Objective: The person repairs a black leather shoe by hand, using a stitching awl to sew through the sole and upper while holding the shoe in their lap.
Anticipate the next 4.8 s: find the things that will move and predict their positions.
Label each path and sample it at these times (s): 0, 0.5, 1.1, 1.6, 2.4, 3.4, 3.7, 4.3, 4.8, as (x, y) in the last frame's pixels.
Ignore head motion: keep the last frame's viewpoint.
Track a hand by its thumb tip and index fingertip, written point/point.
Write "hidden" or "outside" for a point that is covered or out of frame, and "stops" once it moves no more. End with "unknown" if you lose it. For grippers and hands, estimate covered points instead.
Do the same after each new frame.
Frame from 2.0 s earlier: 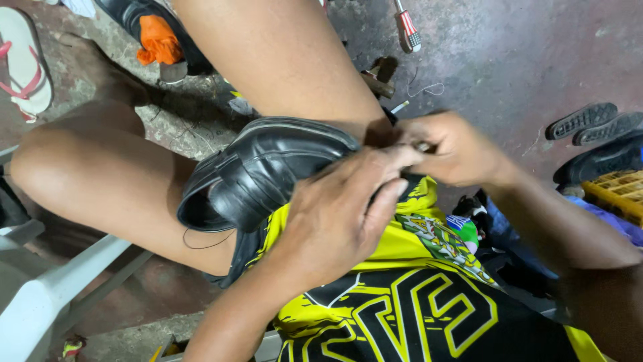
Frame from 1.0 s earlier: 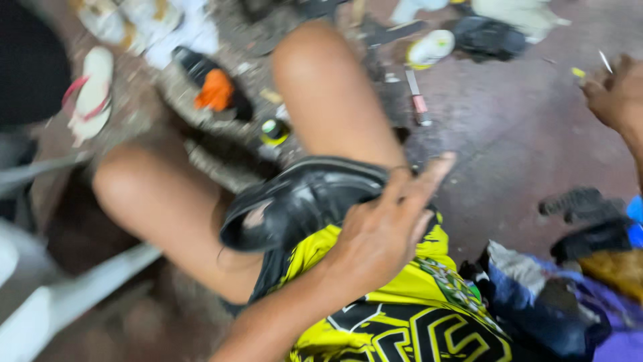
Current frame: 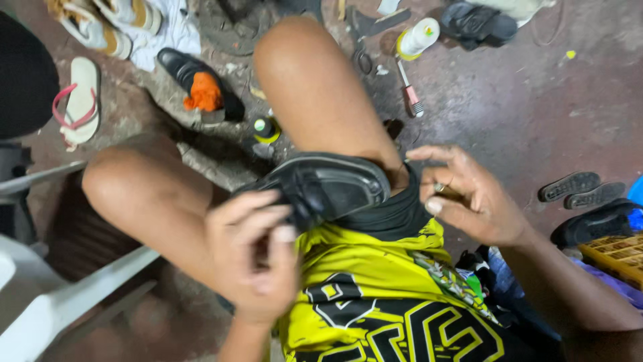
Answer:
black leather loafer: (311, 191) (314, 185) (321, 176) (319, 175) (305, 186) (311, 188) (324, 184) (302, 193) (309, 190)
stitching awl: (442, 188) (411, 161) (418, 155) (417, 153) (405, 172) (412, 166) (422, 177) (432, 187) (455, 183)
black thread: (223, 253) (221, 250) (236, 251) (249, 249) (202, 228) (195, 262) (209, 248) (208, 248) (228, 235)
left hand: (282, 225)/(279, 211) (292, 242)/(258, 231) (295, 252)/(269, 231) (261, 254)/(272, 260) (207, 242)/(185, 278) (258, 245)/(254, 225) (280, 217)/(271, 222) (264, 215)/(268, 213) (283, 219)/(291, 197)
right hand: (429, 203)/(417, 156) (388, 187)/(383, 132) (390, 176)/(391, 126) (391, 176)/(393, 127) (372, 185)/(375, 140) (383, 181)/(393, 140) (392, 188)/(402, 141) (396, 223)/(408, 152) (462, 166)/(454, 175)

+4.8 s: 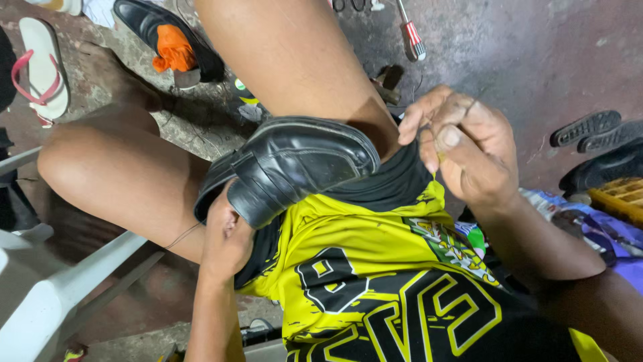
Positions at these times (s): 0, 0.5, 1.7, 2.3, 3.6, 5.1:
black leather loafer: (284, 169) (281, 174) (304, 194) (217, 280) (243, 253) (274, 174)
stitching awl: (440, 153) hidden (439, 116) (401, 141) (322, 232) (392, 187)
black thread: (185, 234) (194, 245) (188, 247) (370, 162) (192, 228) (192, 228)
left hand: (259, 203)/(265, 179) (268, 204)/(274, 189) (316, 183)/(291, 144) (41, 324)/(193, 268) (188, 257)/(258, 221) (371, 214)/(363, 140)
right hand: (447, 133)/(439, 143) (349, 160)/(369, 162) (453, 81)/(429, 96) (395, 145)/(387, 131) (353, 241)/(304, 226) (424, 202)/(395, 178)

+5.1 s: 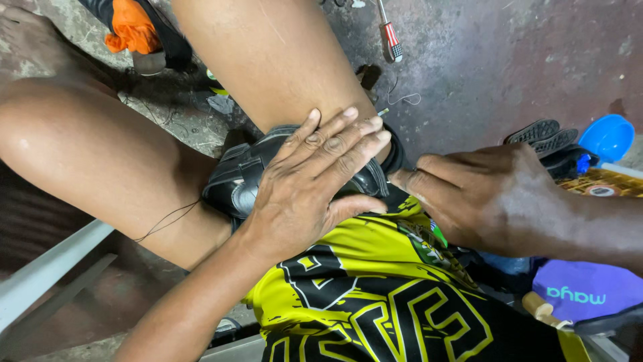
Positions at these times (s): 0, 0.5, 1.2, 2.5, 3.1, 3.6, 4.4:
black leather loafer: (281, 166) (296, 195) (312, 152) (273, 158) (266, 153) (272, 152) (300, 133)
stitching awl: (400, 184) (412, 192) (451, 149) (387, 149) (385, 136) (383, 125) (439, 104)
black thread: (171, 218) (171, 218) (197, 239) (153, 260) (173, 236) (186, 219) (197, 240)
left hand: (383, 211)/(382, 134) (335, 209)/(303, 132) (106, 272)/(96, 275) (258, 175)/(294, 151) (253, 175)/(279, 136) (171, 229)/(172, 220) (117, 295)/(81, 302)
right hand: (431, 199)/(406, 175) (420, 187)/(419, 186) (421, 146)/(414, 137) (425, 168)/(393, 151) (389, 150)/(382, 143) (390, 127)/(385, 121) (418, 106)/(407, 110)

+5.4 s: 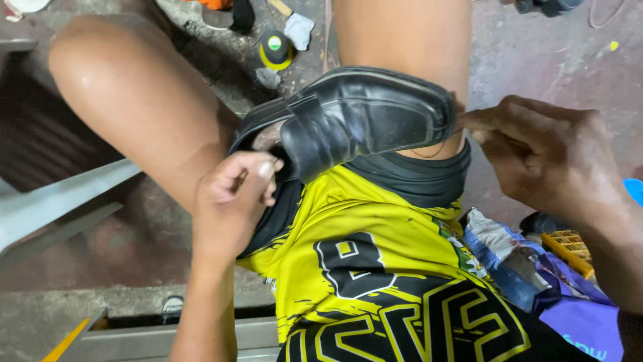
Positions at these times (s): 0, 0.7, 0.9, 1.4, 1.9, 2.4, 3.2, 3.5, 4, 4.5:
black leather loafer: (342, 121) (326, 124) (320, 124) (315, 120) (318, 124) (326, 120) (329, 120) (330, 116) (328, 123) (403, 82)
stitching awl: (468, 121) (446, 114) (440, 113) (436, 116) (432, 127) (446, 131) (470, 120) (454, 116) (491, 101) (507, 109)
black thread: (276, 161) (233, 209) (236, 204) (233, 195) (236, 200) (241, 203) (247, 198) (256, 196) (447, 123) (463, 120)
left hand: (268, 169)/(279, 168) (325, 143)/(336, 121) (326, 137)/(337, 115) (326, 129)/(340, 109) (326, 127)/(341, 109) (329, 127)/(345, 111) (320, 133)/(339, 120) (308, 140)/(328, 129) (300, 146)/(318, 134) (451, 159)/(438, 117)
right hand: (477, 130)/(472, 120) (464, 121)/(454, 116) (465, 122)/(451, 110) (440, 125)/(451, 110) (433, 135)/(439, 119) (436, 139)/(451, 120) (440, 144)/(474, 114) (442, 140)/(466, 110) (477, 114)/(521, 108) (491, 128)/(544, 125)

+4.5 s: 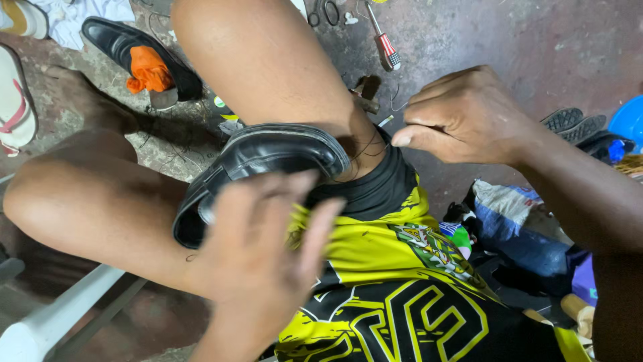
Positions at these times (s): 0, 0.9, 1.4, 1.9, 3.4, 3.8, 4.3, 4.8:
black leather loafer: (259, 166) (260, 187) (258, 183) (257, 196) (278, 182) (279, 176) (284, 171) (272, 183)
stitching awl: (404, 124) (404, 156) hidden hidden (382, 146) (378, 144) (378, 142) (372, 153)
black thread: (370, 146) (219, 258) (218, 257) (355, 160) hidden hidden (216, 243) (195, 253)
left hand: (332, 208)/(300, 182) (351, 187)/(369, 131) (390, 189)/(375, 96) (377, 192)/(348, 109) (239, 254)/(236, 247) (262, 232)/(248, 224) (201, 253)/(209, 250) (238, 239)/(223, 245)
right hand: (396, 145)/(443, 127) (393, 174)/(395, 180) (376, 152)/(381, 145) (476, 62)/(455, 53) (360, 164)/(356, 112) (356, 170)/(351, 118) (358, 164)/(352, 113) (344, 185)/(336, 130)

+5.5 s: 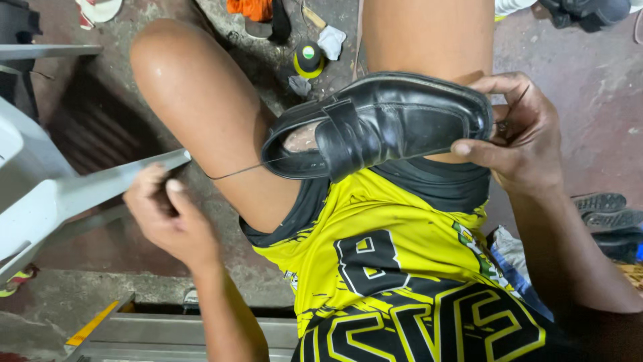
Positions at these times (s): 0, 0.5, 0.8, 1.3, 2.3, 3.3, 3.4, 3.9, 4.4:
black leather loafer: (377, 125) (387, 126) (359, 137) (359, 135) (370, 126) (390, 130) (397, 125) (299, 120) (293, 93)
stitching awl: (502, 126) (511, 147) (507, 172) (575, 128) hidden (557, 109) (575, 115) (525, 70) (430, 32)
black thread: (236, 172) (243, 169) (237, 175) (269, 158) (240, 172) (273, 177) (316, 171) (438, 156) hidden
left hand: (183, 179)/(174, 173) (322, 157)/(301, 170) (310, 157)/(290, 173) (315, 162)/(316, 151) (321, 163)/(306, 169) (479, 183)/(482, 84) (478, 161)/(500, 78) (264, 154)/(211, 66) (255, 128)/(256, 51)
right hand: (456, 144)/(480, 93) (460, 164)/(488, 95) (472, 204)/(481, 110) (547, 132)/(544, 144) (454, 110)/(477, 129) (583, 74)/(546, 102) (597, 78)/(560, 98) (536, 51)/(519, 48) (422, 22)/(412, 21)

